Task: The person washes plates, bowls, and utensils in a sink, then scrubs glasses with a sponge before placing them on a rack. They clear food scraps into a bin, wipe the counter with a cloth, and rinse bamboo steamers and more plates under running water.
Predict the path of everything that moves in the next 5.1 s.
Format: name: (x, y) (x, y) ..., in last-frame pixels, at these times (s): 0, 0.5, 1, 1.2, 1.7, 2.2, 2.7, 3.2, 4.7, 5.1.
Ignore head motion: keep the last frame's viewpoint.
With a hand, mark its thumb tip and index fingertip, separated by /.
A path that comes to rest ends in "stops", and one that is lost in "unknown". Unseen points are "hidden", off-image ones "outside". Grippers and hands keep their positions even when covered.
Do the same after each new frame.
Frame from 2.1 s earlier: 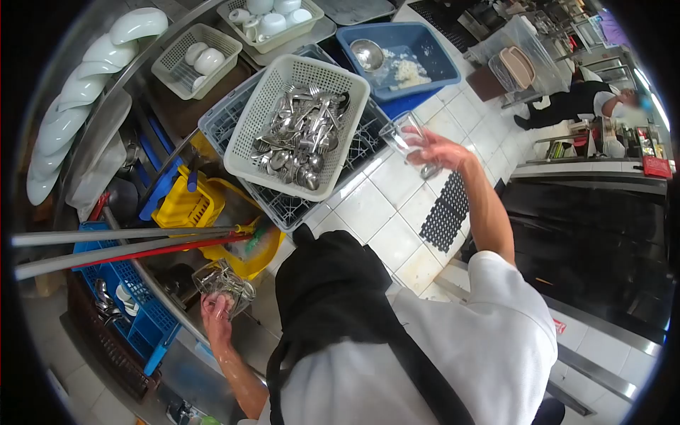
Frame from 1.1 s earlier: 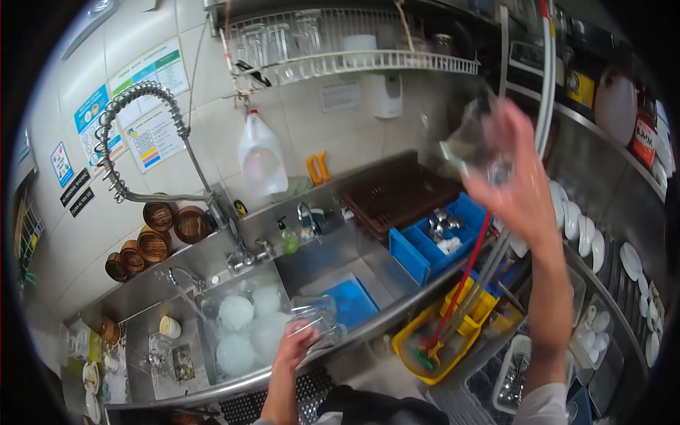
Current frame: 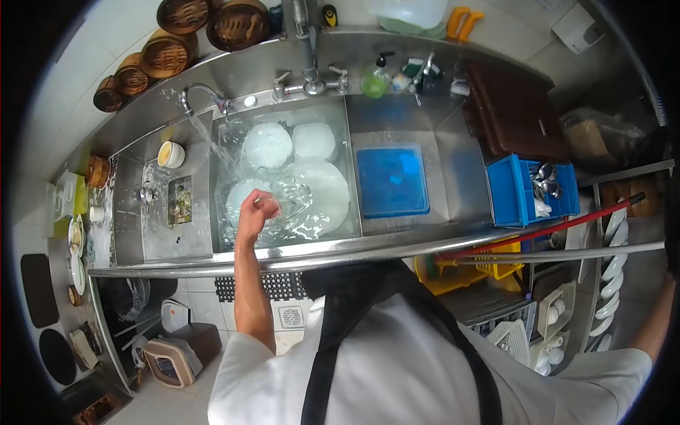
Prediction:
clear drinking glass: (290, 194) (322, 182) (313, 158) (376, 162) (498, 377) (464, 397) (476, 407) (476, 407) hidden hidden
clear drinking glass: (289, 209) (317, 204) (285, 160) (328, 141) (483, 314) (463, 340) (466, 348) (485, 378) (472, 373) hidden
white perforated basket of cutlery: (512, 342) (512, 342) (512, 342) (512, 342) (512, 342) (512, 342) (509, 358) (522, 351) stops
left hand: (274, 200)/(272, 196) (312, 193)/(313, 186) (290, 171)/(298, 168) (324, 152)/(331, 144) (490, 306)/(493, 303) (468, 337)/(467, 335) (471, 343)/(470, 342) (488, 374)/(486, 375) (464, 314)/(464, 307) (325, 306)/(324, 297)

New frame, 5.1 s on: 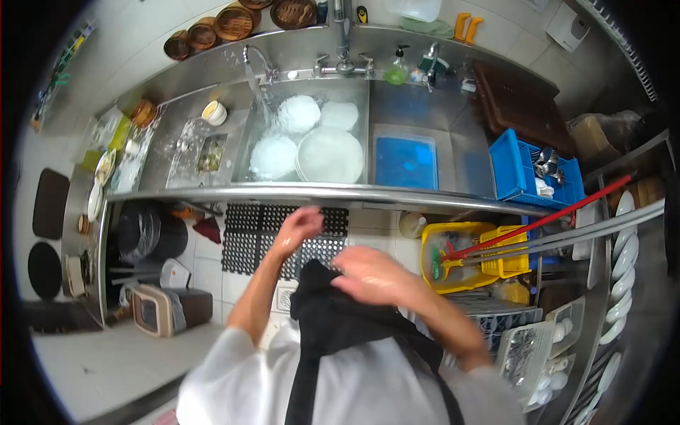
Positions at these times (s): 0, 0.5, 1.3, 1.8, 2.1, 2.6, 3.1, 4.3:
curved chrome faucet spout: (255, 52) (255, 52) (255, 52) (263, 58) (240, 60) (246, 61) stops
large steel serving spoon: hidden hidden (184, 146) (184, 146) (183, 147) (216, 127) (229, 120) (227, 126)
left hand: (319, 222)/(321, 216) (187, 329)/(188, 331) (171, 159)/(173, 160) (186, 142)/(187, 142) (179, 151)/(177, 150) (207, 132)/(210, 130) (220, 118)/(222, 122) (220, 128)/(222, 130)
right hand: (347, 284)/(348, 272) (132, 257)/(133, 247) (318, 119)/(318, 120) (260, 51)/(264, 50) (221, 77)/(228, 70) (256, 111)/(257, 113) (230, 107)/(232, 111) (230, 118)/(234, 117)

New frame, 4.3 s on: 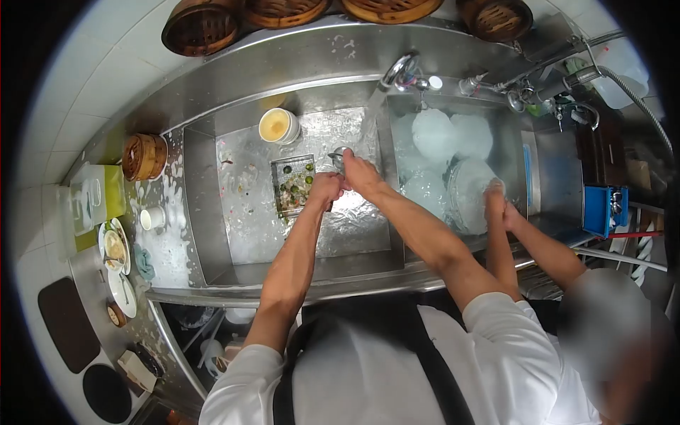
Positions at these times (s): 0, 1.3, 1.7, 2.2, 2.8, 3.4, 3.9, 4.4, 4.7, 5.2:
large steel serving spoon: (340, 161) (345, 153) (348, 157) (340, 158) (359, 157) (328, 124) (233, 265) (49, 263) hidden hidden
steel tablespoon: (125, 289) (125, 289) (125, 289) (125, 289) (125, 289) (125, 289) (125, 289) (109, 292) (92, 254) (101, 237)
left hand: (343, 175)/(347, 178) (338, 169)/(339, 167) (341, 173)/(345, 176) (334, 172)/(335, 172) (346, 185)/(346, 174) (237, 262)/(229, 251) (118, 299)/(112, 299) (114, 298)/(114, 297) (93, 265)/(93, 262) (103, 252)/(103, 246)
right hand: (354, 156)/(355, 150) (351, 154)/(348, 159) (358, 137)/(360, 144) (353, 148)/(356, 146) (347, 153)/(345, 163) (329, 147)/(327, 149) (234, 277)/(240, 279) (44, 266)/(48, 269) (108, 273)/(114, 270) (132, 278)/(132, 276)

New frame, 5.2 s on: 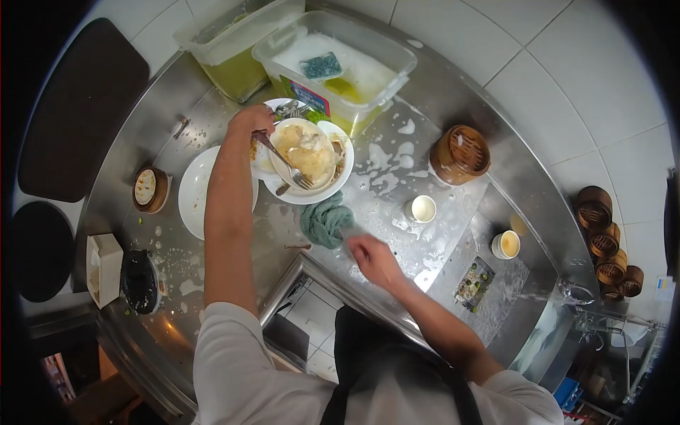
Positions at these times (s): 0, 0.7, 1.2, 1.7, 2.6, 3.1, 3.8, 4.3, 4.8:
steel tablespoon: (283, 110) (217, 118) (304, 170) (284, 234) (248, 114) (255, 110) (189, 350) outside outside
steel fork: (285, 163) (279, 185) (302, 178) (286, 244) hidden hidden hidden hidden hidden
steel fork: (266, 134) (266, 134) (266, 134) (266, 134) (256, 115) (261, 112) hidden hidden hidden
small cream dish: (302, 153) (302, 153) (302, 153) (302, 153) (302, 153) (302, 153) (294, 159) (180, 255) (110, 284)
clear plastic sheet: hidden (304, 154) (304, 154) (309, 162) (303, 151) (340, 224) (317, 197) (247, 290) (118, 268)
left hand: (267, 128)/(270, 120) (218, 137)/(211, 138) (302, 198)/(301, 183) (268, 250)/(270, 241) (265, 120)/(254, 123) (261, 114)/(246, 117) (196, 314)/(202, 311) (246, 421)/(254, 419) (226, 416)/(235, 413)
right hand: (355, 244)/(351, 238) (321, 182)/(323, 169) (322, 162)/(325, 157) (324, 180)/(322, 175) (291, 114)/(294, 115) (331, 189)/(338, 190) (312, 173)/(314, 173) (196, 251)/(205, 253) (107, 283)/(108, 277)

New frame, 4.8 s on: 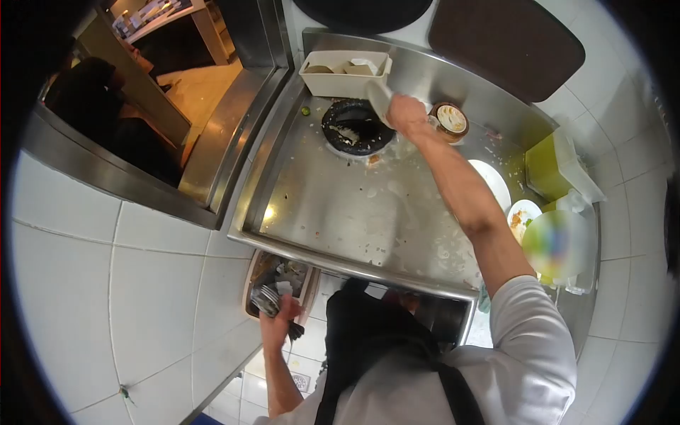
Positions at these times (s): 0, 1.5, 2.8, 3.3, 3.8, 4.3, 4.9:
steel tablespoon: (267, 302) (487, 422) (378, 414) (271, 314) outside outside outside
small cream dish: (379, 101) outside (412, 415) stops
left hand: (287, 290)/(294, 298) (479, 424)/outside (391, 420)/(382, 419) (285, 323)/(275, 317) outside/(475, 421) outside outside
right hand: (395, 102)/(397, 101) outside outside (410, 386)/(412, 372) outside/(473, 419) outside outside

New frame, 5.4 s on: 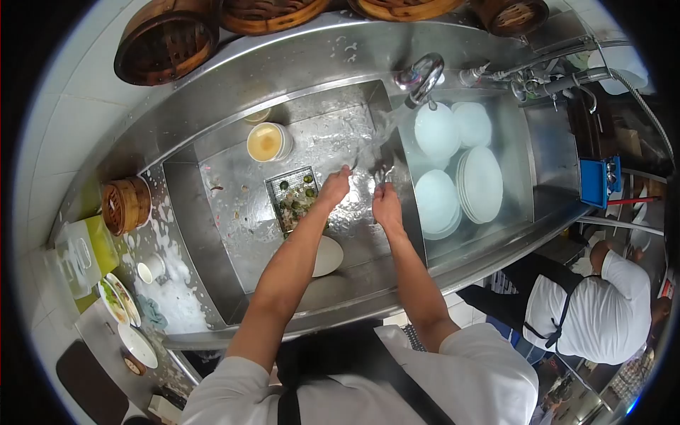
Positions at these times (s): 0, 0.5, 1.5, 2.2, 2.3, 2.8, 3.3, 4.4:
steel tablespoon: (358, 156) (342, 163) (356, 175) (391, 160) (275, 216) (65, 361) hidden hidden
large round white plate: (138, 344) (138, 344) (138, 344) (138, 344) (138, 344) (157, 367) (138, 382) (346, 155)
left hand: (344, 164)/(348, 173) (334, 170)/(332, 173) (349, 174)/(349, 174) (146, 362)/(149, 360) (150, 354)/(151, 347) (173, 380)/(172, 375) (157, 391)/(155, 384) (163, 345)/(163, 337)
right hand: (377, 183)/(381, 184) (385, 190)/(386, 183) (339, 192)/(333, 191) (402, 174)/(408, 169) (369, 210)/(372, 205) (66, 360)/(66, 361) (126, 373)/(127, 356) (360, 177)/(362, 174)

